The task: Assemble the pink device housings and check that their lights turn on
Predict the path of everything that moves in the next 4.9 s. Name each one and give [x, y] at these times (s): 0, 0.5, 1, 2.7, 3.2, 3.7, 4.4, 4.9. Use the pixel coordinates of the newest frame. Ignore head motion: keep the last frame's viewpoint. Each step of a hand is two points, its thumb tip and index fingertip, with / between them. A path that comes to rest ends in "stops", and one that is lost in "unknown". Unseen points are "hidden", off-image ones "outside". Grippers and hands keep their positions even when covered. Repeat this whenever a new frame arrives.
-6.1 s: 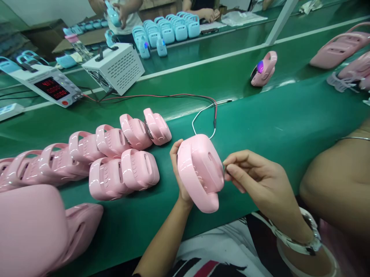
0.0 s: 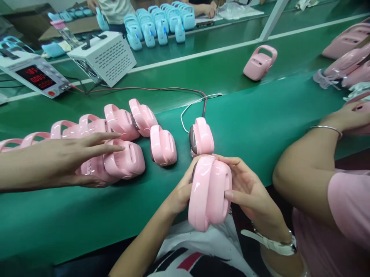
pink speaker with handle: [202, 138] [202, 138] [202, 138] [205, 142] [203, 145] [202, 142] [181, 149] [178, 157]
pink speaker with handle: [209, 192] [197, 193] [197, 192] [188, 188] [222, 104] [209, 70] [215, 72] [215, 72]
right hand: [223, 193]/[220, 161] [212, 194]/[211, 163] [215, 192]/[211, 165] [210, 145]/[210, 125] [226, 114]/[237, 133] [207, 48]/[210, 50] [198, 129]/[186, 117] [192, 154]/[184, 130]

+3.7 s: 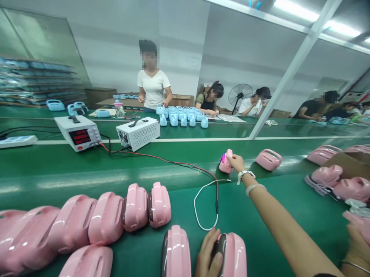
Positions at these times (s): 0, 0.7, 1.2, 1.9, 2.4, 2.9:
pink speaker with handle: [230, 256] outside outside outside outside outside
pink speaker with handle: [226, 162] [243, 182] [243, 182] hidden hidden hidden
left hand: [219, 256]/[219, 233] [208, 260]/[210, 241] unknown
right hand: [225, 149]/[226, 149] [245, 263]/[219, 223] outside/[219, 244] outside outside outside

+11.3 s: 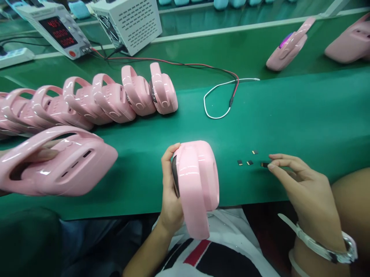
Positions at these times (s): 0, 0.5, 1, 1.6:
pink speaker with handle: hidden hidden [185, 215] [146, 225]
pink speaker with handle: [64, 162] [64, 162] [64, 162] [131, 150]
small black memory card: [265, 165] [254, 157] [252, 162] [247, 172]
right hand: [266, 162]/[268, 170] [262, 154]/[260, 160] [182, 138]/[179, 145] [115, 155]/[132, 166]

